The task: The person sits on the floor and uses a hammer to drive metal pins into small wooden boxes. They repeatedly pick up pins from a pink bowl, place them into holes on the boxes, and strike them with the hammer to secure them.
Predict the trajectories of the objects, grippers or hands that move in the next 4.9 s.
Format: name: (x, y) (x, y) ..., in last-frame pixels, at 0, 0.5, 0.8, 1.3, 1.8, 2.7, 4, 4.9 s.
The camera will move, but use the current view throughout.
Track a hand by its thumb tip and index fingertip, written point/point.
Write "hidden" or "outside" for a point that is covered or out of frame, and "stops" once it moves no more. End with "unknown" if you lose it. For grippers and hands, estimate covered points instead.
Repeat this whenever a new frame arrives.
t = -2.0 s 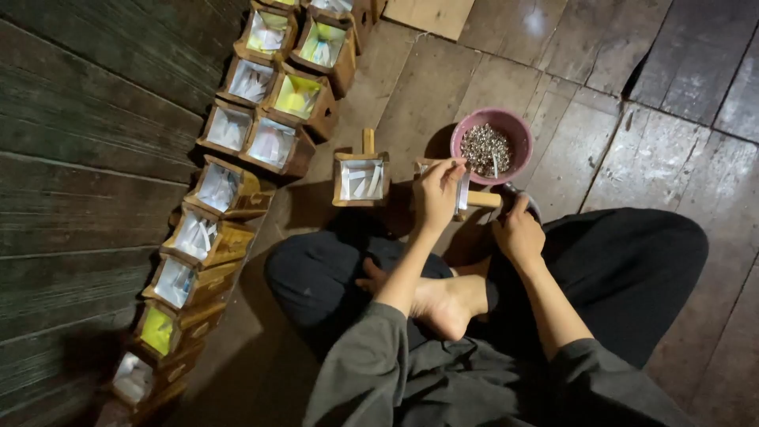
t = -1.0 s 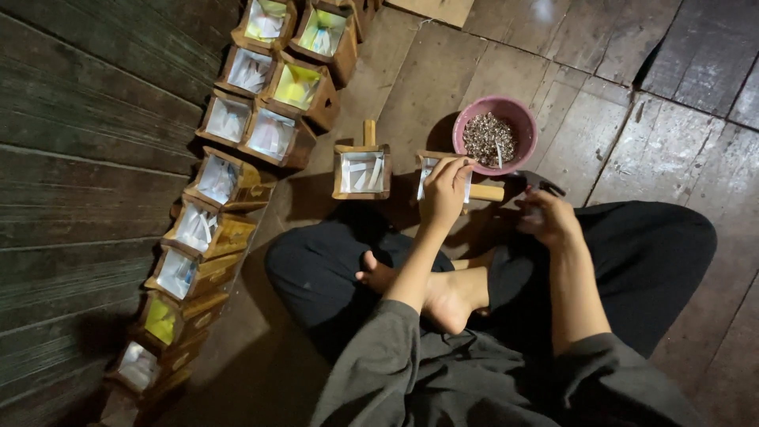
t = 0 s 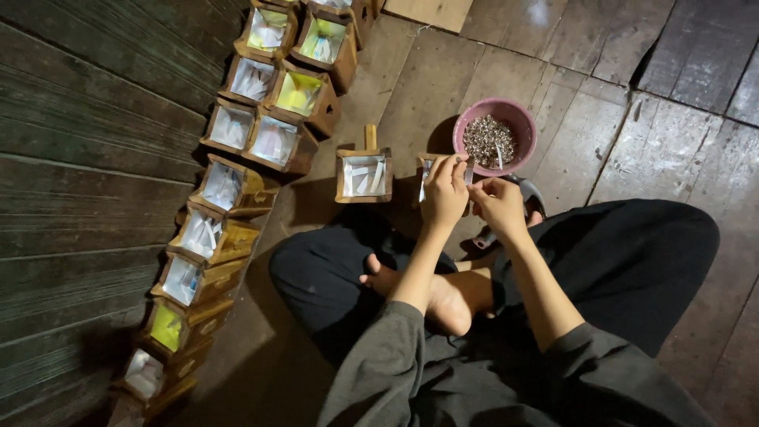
claw hammer with red handle: (503, 223) (503, 223) (503, 223) (503, 223) (503, 223) (503, 223) (503, 223) (520, 204)
thin metal strip: (470, 174) (470, 176) (469, 177) (467, 187) (466, 185) (465, 189) (469, 184) (471, 192)
left hand: (462, 161)/(465, 158) (465, 162)/(468, 157) (463, 165)/(465, 157) (467, 174)/(472, 166) (470, 182)/(470, 171) (459, 162)/(465, 164) (467, 169)/(465, 165) (473, 175)/(468, 168)
right hand: (471, 187)/(471, 194) (472, 193)/(468, 199) (471, 192)/(469, 192) (471, 189)/(476, 179) (471, 187)/(478, 177) (470, 190)/(481, 177) (471, 187)/(478, 177) (484, 227)/(507, 209)

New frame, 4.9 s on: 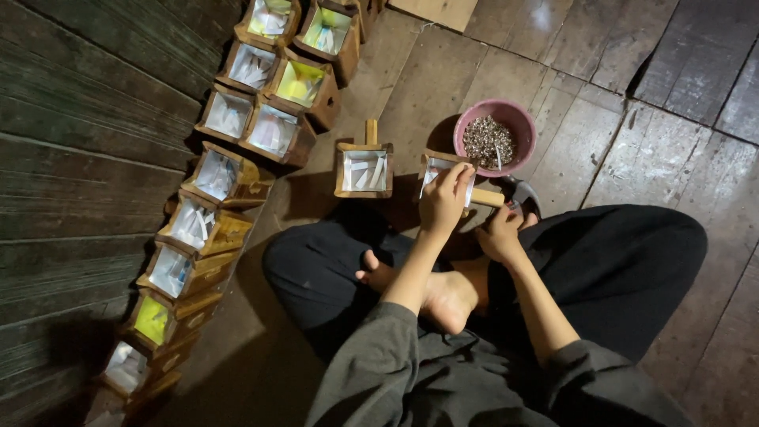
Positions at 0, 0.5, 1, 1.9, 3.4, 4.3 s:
claw hammer with red handle: (515, 204) (515, 201) (556, 194) (520, 190) (464, 263) (470, 265)
right hand: (478, 226)/(501, 209) (494, 213)/(522, 201) (535, 223)/(544, 197) (510, 227)/(522, 182) (456, 264)/(459, 278) (521, 138)/(511, 142)

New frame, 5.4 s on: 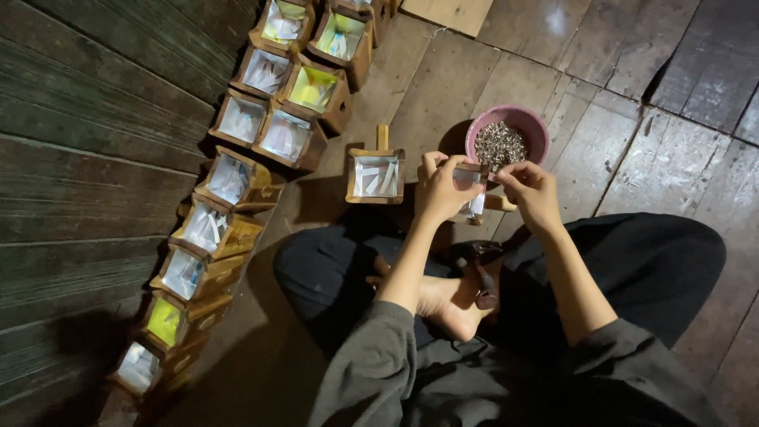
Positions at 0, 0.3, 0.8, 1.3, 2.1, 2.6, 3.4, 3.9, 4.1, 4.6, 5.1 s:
claw hammer with red handle: (482, 270) (482, 270) (482, 270) (478, 267) (539, 234) (497, 206) (536, 202) (538, 202) (517, 205) (525, 265) (503, 270)
left hand: (481, 190)/(468, 165) (479, 190)/(469, 166) (474, 190)/(469, 165) (479, 190)/(466, 165) (481, 197)/(466, 164) (470, 196)/(467, 165) (480, 200)/(467, 165) (478, 199)/(466, 167) (480, 200)/(465, 167) (447, 184)/(435, 153) (486, 171)/(497, 164)
right hand: (499, 172)/(504, 170) (485, 174)/(487, 178) (474, 174)/(488, 178) (503, 252)/(511, 262) (539, 271)/(544, 230) (499, 243)/(506, 200) (525, 234)/(542, 191) (524, 235)/(544, 189) (515, 237)/(522, 206) (517, 290)/(513, 274) (497, 269)/(499, 266)

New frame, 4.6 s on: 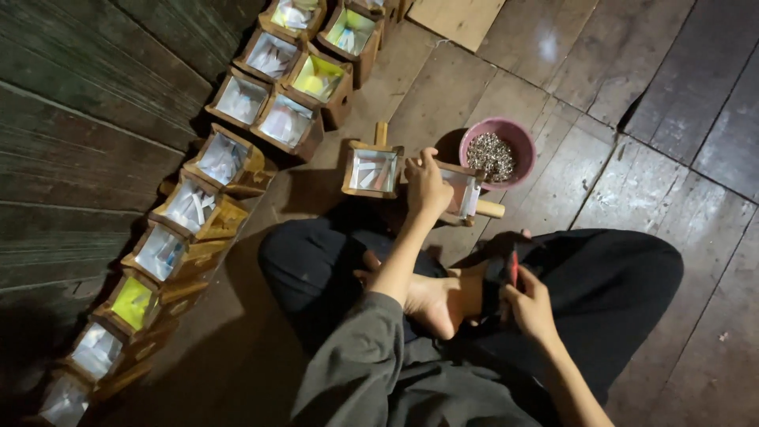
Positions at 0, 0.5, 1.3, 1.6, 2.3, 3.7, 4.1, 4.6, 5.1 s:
claw hammer with red handle: (514, 267) (490, 272) (484, 269) (485, 269) (486, 270) (482, 266) (482, 267) (472, 272) (452, 213)
left hand: (444, 185)/(435, 154) (480, 177)/(491, 171) (438, 198)/(405, 172) (433, 196)/(409, 170) (430, 194)/(413, 181) (425, 182)/(426, 178) (423, 181)/(424, 180) (422, 188)/(431, 189) (422, 190)/(428, 191)
right hand: (502, 292)/(498, 277) (483, 272)/(484, 270) (481, 251)/(487, 250) (485, 252)/(488, 250) (487, 253)/(486, 249) (468, 265)/(480, 273) (458, 278)/(476, 273) (482, 297)/(470, 278) (462, 244)/(465, 211)

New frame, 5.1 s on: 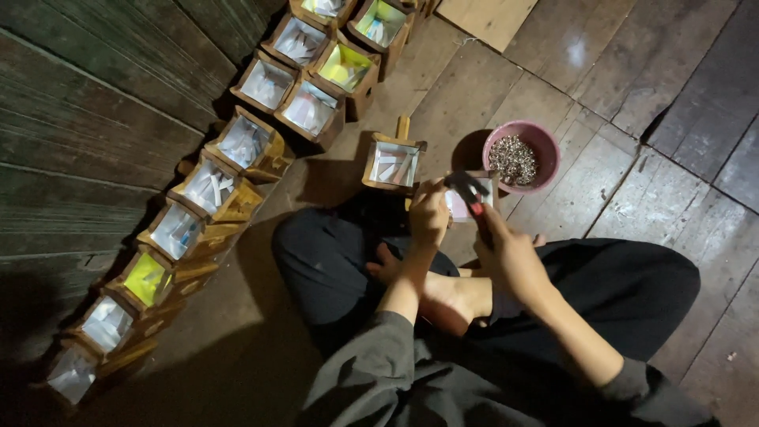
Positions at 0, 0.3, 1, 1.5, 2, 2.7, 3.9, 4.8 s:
claw hammer with red handle: (477, 210) (492, 207) (544, 236) (498, 268) (486, 269) stops
left hand: (443, 186)/(449, 188) (446, 185)/(452, 186) (442, 191)/(454, 179) (457, 189)/(456, 173) (455, 182)/(454, 184) (443, 194)/(455, 187) (449, 196)/(444, 191) (450, 192)/(444, 192)
right hand: (481, 243)/(487, 210) (486, 239)/(495, 216) (527, 264)/(541, 238) (489, 267)/(485, 272) (511, 187)/(507, 182) (521, 169)/(520, 168) (456, 192)/(454, 189) (452, 188)/(457, 189)

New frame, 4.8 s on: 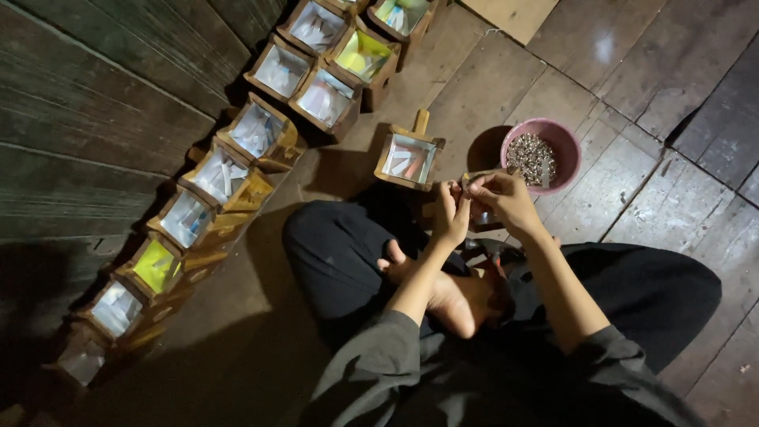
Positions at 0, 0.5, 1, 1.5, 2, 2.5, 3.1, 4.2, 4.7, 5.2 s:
claw hammer with red handle: (497, 270) (499, 272) (502, 273) (516, 220) (504, 208) (508, 208) (522, 217) (511, 217) (521, 236) (503, 281)
left hand: (465, 190)/(458, 190) (462, 194)/(456, 192) (464, 193)/(457, 191) (465, 194)/(459, 190) (463, 194)/(457, 192) (467, 200)/(457, 197) (495, 231)/(457, 200) (498, 236)/(461, 198) (500, 234)/(463, 196) (486, 200)/(458, 190)
right hand: (468, 187)/(473, 187) (488, 275)/(503, 287) (505, 307)/(502, 274) (504, 252)/(517, 221) (496, 242)/(504, 216) (495, 243)/(503, 209) (507, 242)/(517, 226) (505, 253)/(515, 226) (516, 272)/(524, 252) (491, 294)/(496, 282)

